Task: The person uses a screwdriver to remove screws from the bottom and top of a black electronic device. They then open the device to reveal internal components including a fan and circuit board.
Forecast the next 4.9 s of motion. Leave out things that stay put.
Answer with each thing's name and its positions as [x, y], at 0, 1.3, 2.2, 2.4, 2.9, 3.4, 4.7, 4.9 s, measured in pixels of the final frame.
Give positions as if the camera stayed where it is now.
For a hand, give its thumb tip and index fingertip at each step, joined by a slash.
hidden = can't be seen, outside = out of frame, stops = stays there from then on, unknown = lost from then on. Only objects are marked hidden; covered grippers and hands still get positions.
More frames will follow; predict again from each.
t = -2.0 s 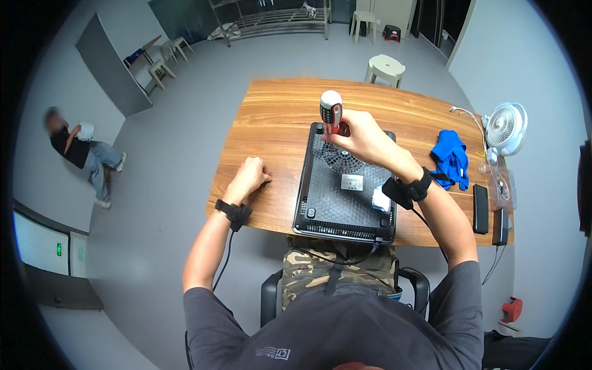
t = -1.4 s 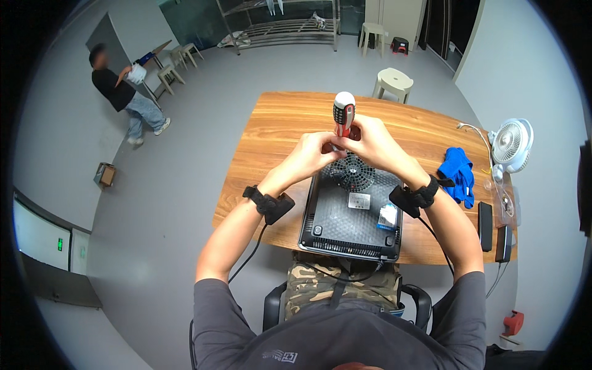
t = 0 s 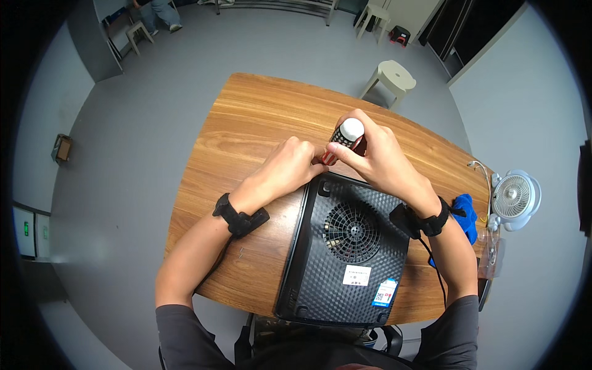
left hand: [319, 167]/[316, 162] [335, 164]/[326, 152] [335, 164]/[327, 148] [336, 166]/[327, 153] [337, 166]/[327, 152] [336, 166]/[322, 152] [330, 167]/[327, 154] [335, 171]/[324, 159]
right hand: [329, 147]/[346, 136] [335, 158]/[348, 132] [335, 156]/[344, 129] [339, 163]/[341, 133] [341, 156]/[348, 129] [333, 162]/[344, 132] stops

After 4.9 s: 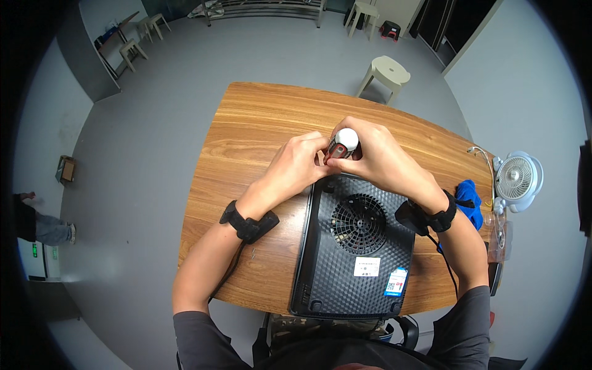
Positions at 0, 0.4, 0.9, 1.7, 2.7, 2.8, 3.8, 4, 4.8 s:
red and white screwdriver: [340, 148] [342, 145] [340, 149] [344, 152] [391, 176] [399, 182] [450, 265] [438, 267] [428, 259]
left hand: [337, 167]/[325, 156] [332, 170]/[322, 162] [328, 170]/[326, 158] [335, 166]/[323, 155] [342, 181]/[342, 158] [342, 184]/[343, 160] [332, 278]/[342, 249] [331, 265]/[335, 240] [324, 292]/[346, 257]
right hand: [333, 161]/[342, 143] [335, 157]/[341, 133] [337, 164]/[339, 138] [328, 168]/[338, 144] [358, 166]/[374, 145] [363, 167]/[379, 145] [438, 246]/[441, 240] [430, 249]/[428, 246] [416, 255]/[413, 251]

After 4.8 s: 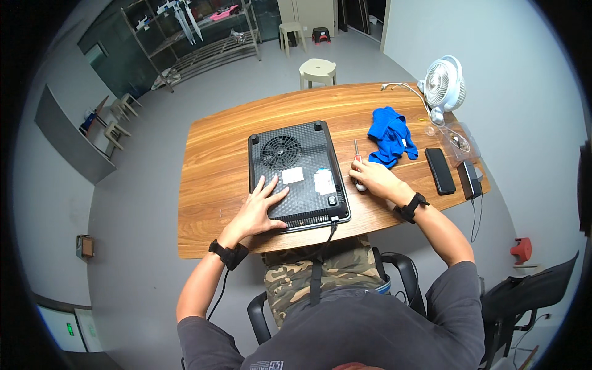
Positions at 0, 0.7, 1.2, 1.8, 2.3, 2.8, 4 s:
left hand: [284, 229]/[288, 191] [257, 233]/[258, 198] [260, 231]/[259, 198] [257, 231]/[257, 220] [250, 224]/[254, 212] [253, 226]/[252, 214] [251, 224]/[251, 221]
right hand: [361, 178]/[355, 175] [331, 181]/[323, 166] [272, 217]/[267, 197] [264, 216]/[268, 205] [261, 213]/[266, 201] [261, 213]/[266, 200] [260, 210]/[264, 196]

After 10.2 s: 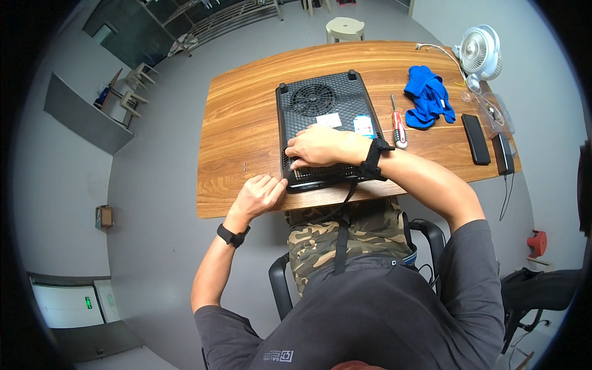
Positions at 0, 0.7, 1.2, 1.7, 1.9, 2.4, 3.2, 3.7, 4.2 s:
left hand: [280, 187]/[281, 182] [278, 188]/[282, 182] [280, 187]/[282, 182] [280, 187]/[282, 184] [279, 187]/[281, 180] [237, 174]/[236, 171] [236, 168]/[235, 165] [284, 124]/[280, 123] [296, 121]/[280, 119]
right hand: [294, 170]/[298, 156] [294, 171]/[298, 157] [293, 170]/[298, 156] [294, 171]/[297, 157] [294, 172]/[297, 158] [295, 172]/[298, 158] [303, 159]/[310, 145] [363, 101]/[374, 94] [356, 106]/[367, 108]

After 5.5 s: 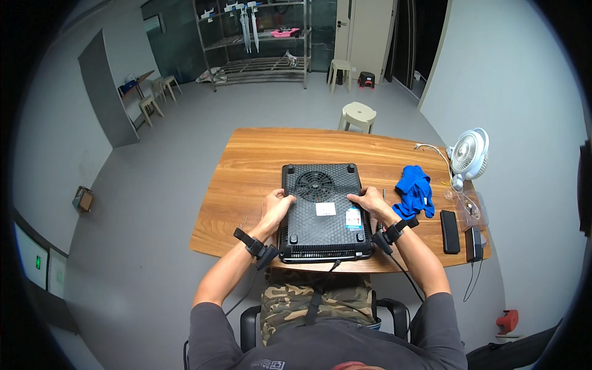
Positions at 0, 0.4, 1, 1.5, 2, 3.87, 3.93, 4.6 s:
red and white screwdriver: [381, 225] [381, 225] [381, 225] [381, 225] [381, 225] [262, 133] [261, 133] [257, 135]
left hand: [292, 199]/[283, 192] [291, 197]/[285, 193] [291, 200]/[287, 200] [297, 204]/[292, 206] [298, 207]/[291, 210] [306, 219]/[282, 201] stops
right hand: [347, 197]/[357, 199] [352, 192]/[358, 198] [349, 195]/[355, 200] [350, 197]/[357, 202] [375, 190]/[380, 193] [285, 150]/[294, 143] [285, 151]/[293, 143] [278, 147]/[295, 144]

